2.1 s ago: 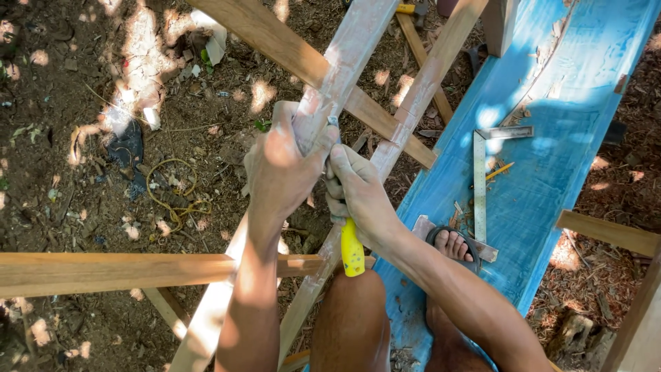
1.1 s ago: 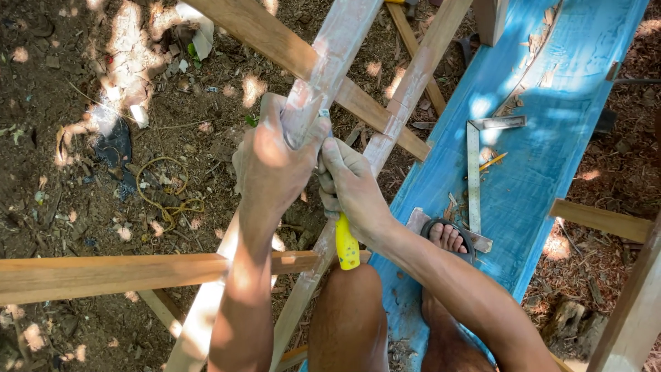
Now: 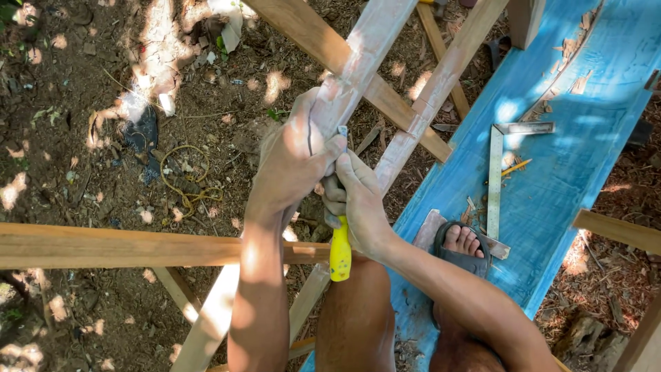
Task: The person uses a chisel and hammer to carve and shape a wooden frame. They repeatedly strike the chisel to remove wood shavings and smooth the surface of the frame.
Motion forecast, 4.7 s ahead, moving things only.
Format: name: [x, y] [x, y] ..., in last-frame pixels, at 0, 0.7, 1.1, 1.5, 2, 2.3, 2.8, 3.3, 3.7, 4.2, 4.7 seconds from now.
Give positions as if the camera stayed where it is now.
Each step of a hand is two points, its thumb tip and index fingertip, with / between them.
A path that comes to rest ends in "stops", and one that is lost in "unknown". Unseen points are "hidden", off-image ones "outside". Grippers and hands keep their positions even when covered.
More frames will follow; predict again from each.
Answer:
yellow-handled chisel: [341, 227] [351, 218] [355, 215] [357, 212] [361, 215] [362, 213] [362, 210] [362, 200] [366, 207] [364, 203] [362, 191]
left hand: [339, 136]/[326, 94] [351, 124]/[331, 97] [348, 118]/[321, 93] [354, 114]/[314, 87] [361, 121]/[321, 91] [355, 118]/[326, 101] [357, 116]/[324, 100] [356, 120]/[308, 96] [361, 112]/[319, 88] [359, 113]/[318, 91] [358, 100]/[315, 87]
right hand: [344, 154]/[329, 174] [351, 142]/[340, 164] [353, 139]/[342, 162] [354, 136]/[343, 159] [353, 135]/[343, 159] [354, 134]/[344, 158] [353, 134]/[344, 158] [358, 126]/[347, 150] [356, 130]/[347, 154] [357, 128]/[348, 152] [361, 114]/[355, 142]

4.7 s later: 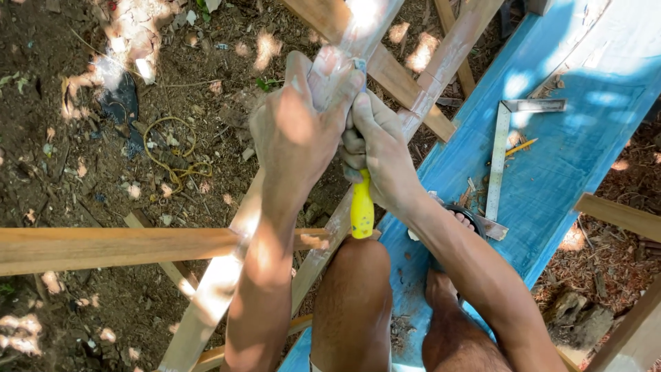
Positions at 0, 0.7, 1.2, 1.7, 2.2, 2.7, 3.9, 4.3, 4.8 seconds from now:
yellow-handled chisel: [362, 184] [364, 196] [366, 189] [366, 196] [367, 191] [365, 197] [368, 198] [365, 206] [362, 197]
left hand: [359, 79]/[307, 60] [360, 86]/[317, 90] [365, 82]/[298, 53] [357, 90]/[291, 52] [364, 85]/[322, 79] [363, 88]/[319, 92] [365, 87]/[322, 84] [359, 98]/[325, 95] [365, 89]/[316, 100]
right hand: [362, 95]/[355, 127] [356, 108]/[353, 140] [362, 102]/[360, 135] [357, 109]/[354, 140] [362, 99]/[359, 132] [359, 109]/[356, 140] [360, 108]/[354, 139] [356, 116]/[355, 150] [361, 108]/[353, 137]

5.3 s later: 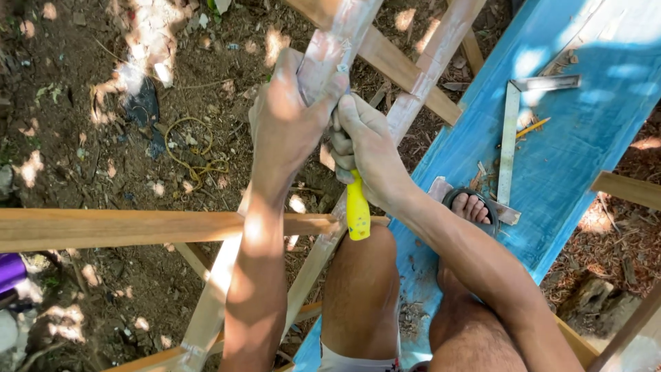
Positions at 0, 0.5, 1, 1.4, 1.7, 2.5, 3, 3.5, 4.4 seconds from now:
yellow-handled chisel: [355, 185] [353, 169] [509, 170] [526, 158] stops
sandpaper-wrapped sanding block: [438, 189] [438, 189] [438, 189] [438, 189] [436, 196] [421, 74] [371, 18] [332, 90] [489, 46]
left hand: [345, 76]/[311, 60] [351, 70]/[308, 73] [353, 54]/[288, 38] [327, 52]/[321, 61] [359, 63]/[326, 59] [302, 110]/[285, 101] [303, 108]/[282, 102] [300, 106]/[284, 111] [312, 117]/[296, 116]
right hand: [345, 97]/[343, 130] [352, 83]/[346, 106] [547, 104]/[538, 100] [488, 158]/[495, 144] [433, 194]/[447, 172] [430, 13]/[423, 14] outside [322, 77]/[328, 86] outside/[516, 8]

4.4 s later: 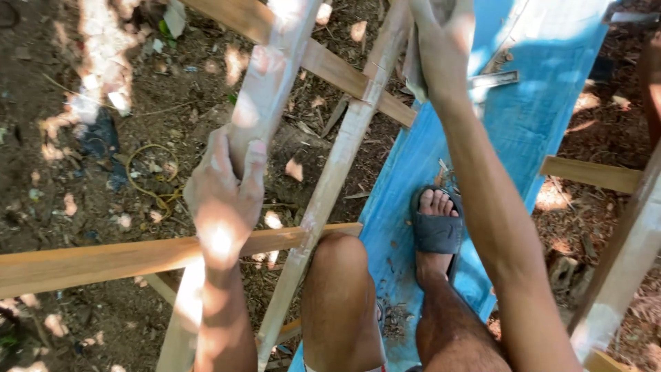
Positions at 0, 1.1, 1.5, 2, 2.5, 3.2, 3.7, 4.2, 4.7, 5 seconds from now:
sandpaper-wrapped sanding block: [415, 60] [377, 91] [380, 71] [405, 12] [400, 18] outside outside [444, 10] outside outside
left hand: [254, 141]/[241, 141] [259, 141]/[231, 131] [256, 142]/[226, 127] [255, 146]/[224, 134] [256, 144]/[229, 131] [252, 150]/[234, 148] [257, 143]/[238, 141] [259, 146]/[235, 144] [264, 143]/[238, 150] [266, 142]/[242, 146]
right hand: [422, 10]/[437, 23] [389, 36]/[391, 45] [385, 30]/[404, 30] outside/[414, 1] outside/[402, 10] outside outside outside [417, 4]/outside outside

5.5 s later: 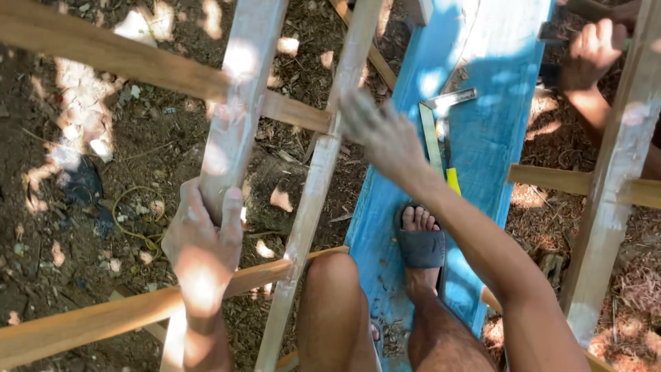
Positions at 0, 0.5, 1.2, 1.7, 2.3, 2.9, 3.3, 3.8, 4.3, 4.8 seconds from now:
sandpaper-wrapped sanding block: [356, 116] [345, 77] [389, 40] [367, 47] [351, 89] [344, 92] [340, 89] [330, 79] [340, 95] [324, 84]
right hand: [369, 124]/[342, 93] [356, 100]/[330, 60] [403, 40]/[381, 27] [390, 72]/[350, 41] [359, 83]/[343, 53] [329, 100]/[332, 83] [337, 104]/[336, 77] [318, 88]/[330, 63] [322, 103]/[347, 84] [312, 96]/[336, 74]

